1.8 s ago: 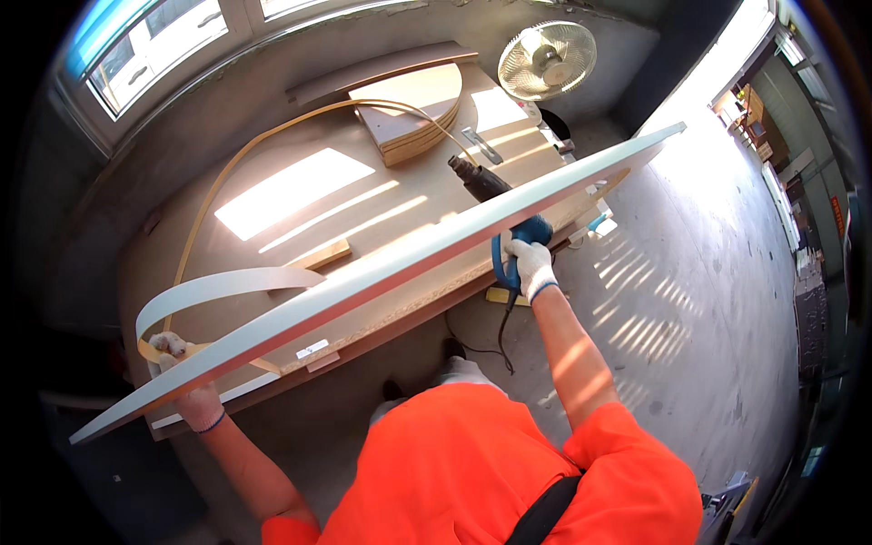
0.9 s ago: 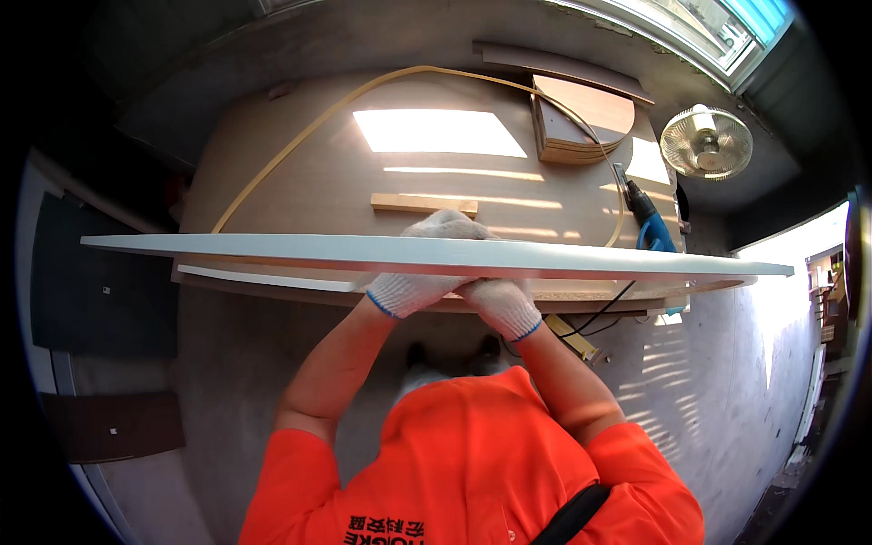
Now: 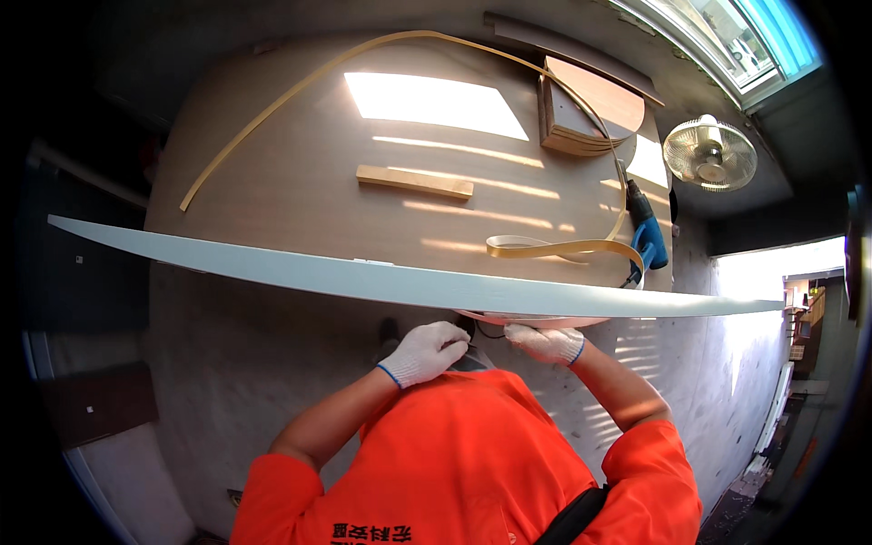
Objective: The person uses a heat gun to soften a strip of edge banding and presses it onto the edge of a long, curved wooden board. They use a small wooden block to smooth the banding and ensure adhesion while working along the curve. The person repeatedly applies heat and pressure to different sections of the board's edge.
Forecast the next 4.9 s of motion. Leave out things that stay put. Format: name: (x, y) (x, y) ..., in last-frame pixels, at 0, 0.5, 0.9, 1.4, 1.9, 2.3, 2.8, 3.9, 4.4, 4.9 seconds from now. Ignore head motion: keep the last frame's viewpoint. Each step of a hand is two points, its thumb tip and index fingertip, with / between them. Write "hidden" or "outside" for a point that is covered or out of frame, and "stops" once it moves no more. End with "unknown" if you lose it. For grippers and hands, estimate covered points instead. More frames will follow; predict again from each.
long white and tan edge banding strip: (531, 322) (524, 237) (571, 302) (532, 238) (518, 237) (576, 304) (527, 291) (404, 281) (417, 283) (474, 288)
left hand: (464, 345)/(467, 332) (439, 320)/(442, 313) (370, 285)/(358, 255) (403, 303)/(397, 269) (471, 316)/(461, 277) (320, 283)/(288, 253) (506, 310)/(496, 285) (343, 238)/(312, 213) (360, 243)/(333, 213) (438, 261)/(423, 230)
right hand: (509, 323)/(504, 321) (511, 296)/(506, 293) (508, 285)/(504, 288) (502, 291)/(502, 291) (505, 294)/(505, 291) (512, 289)/(509, 288) (499, 297)/(501, 288) (424, 251)/(431, 244) (443, 254)/(449, 236) (469, 334)/(469, 317)

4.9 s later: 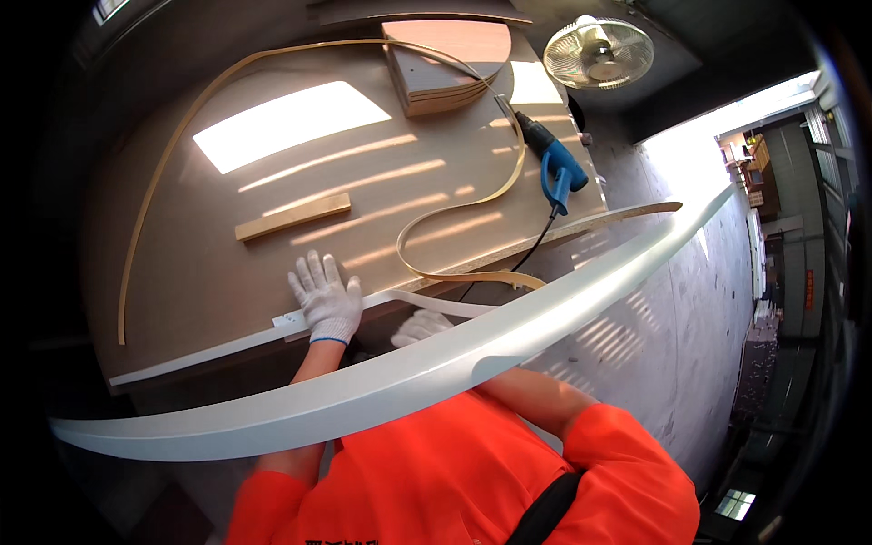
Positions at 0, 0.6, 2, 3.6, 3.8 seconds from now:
long white and tan edge banding strip: (395, 294) (416, 282) (465, 268) (273, 332) (269, 332)
left hand: (352, 280)/(325, 256) (362, 270)/(336, 252) (357, 272)/(333, 258) (206, 321)/(186, 307) (203, 322)/(184, 310)
right hand: (408, 343)/(400, 328) (472, 302)/(468, 306) (518, 158)/(536, 153) (294, 293)/(310, 297) (290, 296)/(301, 296)

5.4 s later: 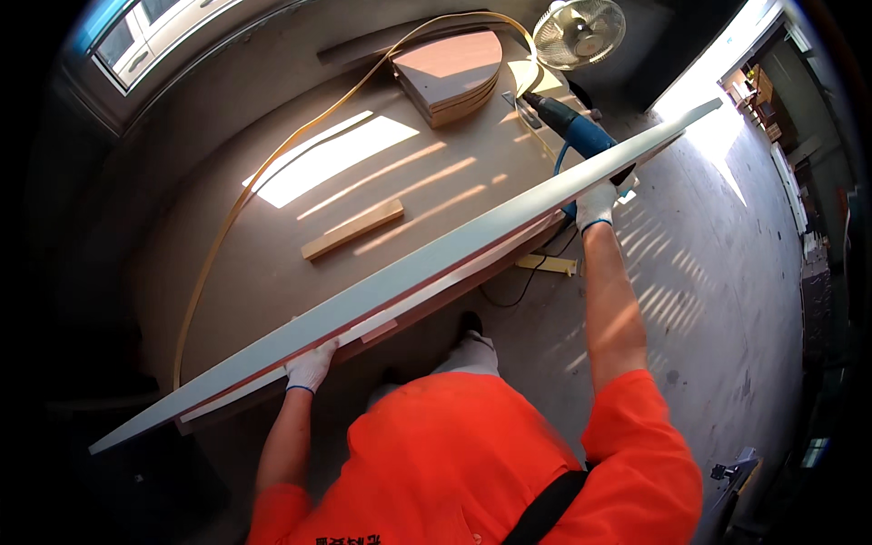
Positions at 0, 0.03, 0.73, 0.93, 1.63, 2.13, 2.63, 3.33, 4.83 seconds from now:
blue heat gun: (579, 134) (554, 163) (478, 349) (462, 339) (385, 371) (374, 374) (369, 377) (391, 371) (366, 366)
long white and tan edge banding strip: (409, 302) (392, 313) (325, 351) (309, 360) (298, 368) (296, 370) (295, 370) (301, 367) (288, 372)
left hand: (335, 339)/(311, 322) (334, 342)/(314, 325) (318, 343)/(315, 331) (317, 342)/(315, 329) (314, 341)/(316, 329) (314, 339)/(316, 329) (312, 337)/(314, 327) (309, 336)/(311, 326) (301, 337)/(305, 331)
right hand: (572, 182)/(574, 181) (561, 205)/(563, 204) (488, 380)/(505, 373) (474, 372)/(494, 352) (410, 406)/(414, 381) (402, 411)/(408, 382) (399, 408)/(400, 393) (408, 405)/(413, 390) (393, 401)/(394, 386)

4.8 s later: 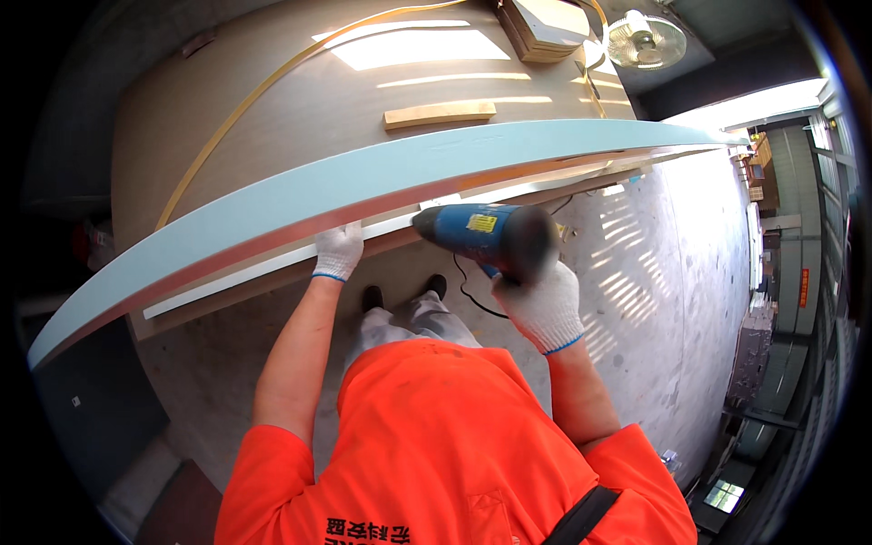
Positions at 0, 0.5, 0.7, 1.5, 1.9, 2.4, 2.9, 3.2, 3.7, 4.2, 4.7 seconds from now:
blue heat gun: (488, 234) (507, 230) (482, 238) (476, 235) (494, 231) (533, 221) (481, 246) (498, 251) (597, 255) (604, 292) (571, 127)
small wooden block: (439, 114) (439, 114) (439, 114) (439, 114) (439, 114) (439, 106) (314, 245) (346, 226) (412, 219) (435, 211) (397, 222)
left hand: (351, 207)/(354, 203) (351, 206)/(352, 203) (351, 206)/(354, 201) (345, 205)/(351, 200) (347, 189)/(346, 183) (411, 127)/(405, 108) (319, 220)/(315, 204) (337, 265)/(322, 240) (376, 242)/(372, 219) (415, 229)/(400, 215) (407, 236)/(396, 221)
right hand: (506, 279)/(508, 263) (520, 275)/(523, 260) (505, 280)/(508, 266) (498, 277)/(499, 260) (509, 275)/(511, 258) (523, 277)/(526, 258) (487, 285)/(493, 268) (503, 289)/(510, 272) (578, 295)/(581, 283) (568, 333)/(573, 327) (553, 165)/(555, 173)

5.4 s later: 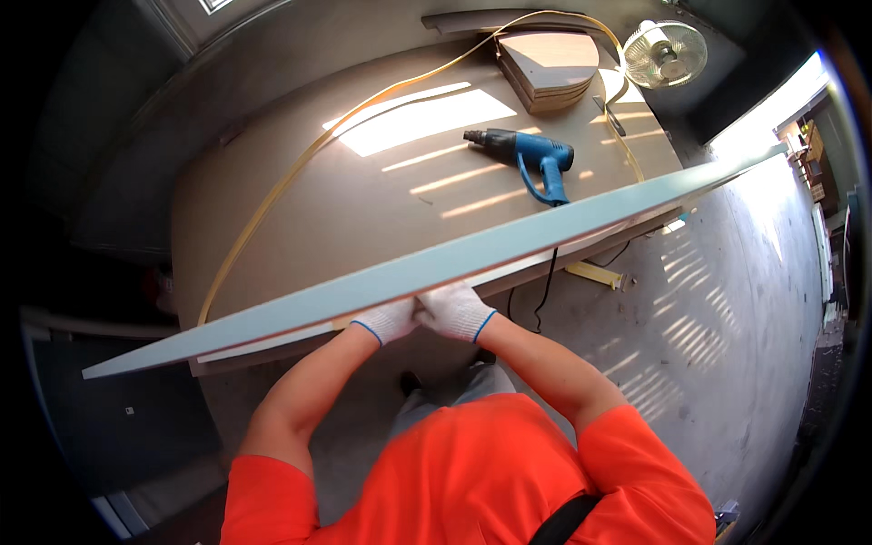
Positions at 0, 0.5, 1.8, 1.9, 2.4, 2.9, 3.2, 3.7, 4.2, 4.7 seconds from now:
long white and tan edge banding strip: (300, 335) (572, 157) (394, 306) (400, 305) (357, 318) (378, 310) (566, 145) (569, 157) (587, 170) (349, 322)
small wooden block: (343, 323) (390, 256) (420, 352) (422, 352) (451, 332) (371, 316) (387, 300) (412, 273) (438, 248) (408, 202)
left hand: (421, 317)/(415, 294) (361, 327)/(349, 311) (363, 331)/(351, 314) (390, 341)/(380, 320) (420, 326)/(417, 293) (362, 329)/(359, 303) (359, 330)/(358, 306) (364, 328)/(363, 306) (363, 330)/(355, 309) (421, 303)/(407, 297)
right hand: (422, 313)/(417, 287) (433, 313)/(430, 286) (484, 357)/(458, 317) (478, 358)/(457, 322) (469, 344)/(488, 308) (401, 324)/(404, 281) (421, 316)/(421, 291) (410, 321)/(414, 293) (474, 301)/(482, 273) (446, 228)/(458, 214)

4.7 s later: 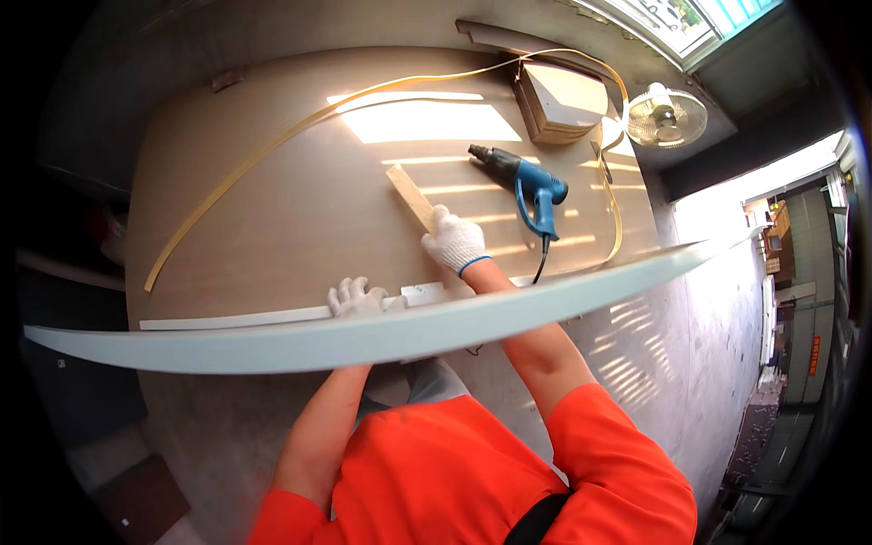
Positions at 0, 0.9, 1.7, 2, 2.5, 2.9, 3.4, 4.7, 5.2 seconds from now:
blue heat gun: (529, 178) (552, 310) (513, 341) (432, 345) (524, 323) (475, 324) (389, 349) (447, 336) (431, 340)
long white and tan edge banding strip: (313, 313) (603, 202) (588, 213) (583, 207) (579, 201) (386, 306) (319, 308) (353, 304) (348, 307)
small wooden block: (416, 202) (385, 211) stops
left hand: (392, 305)/(376, 297) (338, 306)/(331, 295) (335, 309)/(329, 294) (335, 307)/(330, 289) (351, 315)/(337, 295) (371, 312)/(367, 309) (265, 283)/(257, 279) stops
right hand: (429, 233)/(443, 221) (560, 327)/(577, 314) (522, 351)/(538, 338) (472, 353)/(481, 343) (548, 353)/(565, 345) (517, 350)/(533, 338) (454, 360)/(461, 335) (496, 357)/(508, 347) (479, 360)/(486, 352)

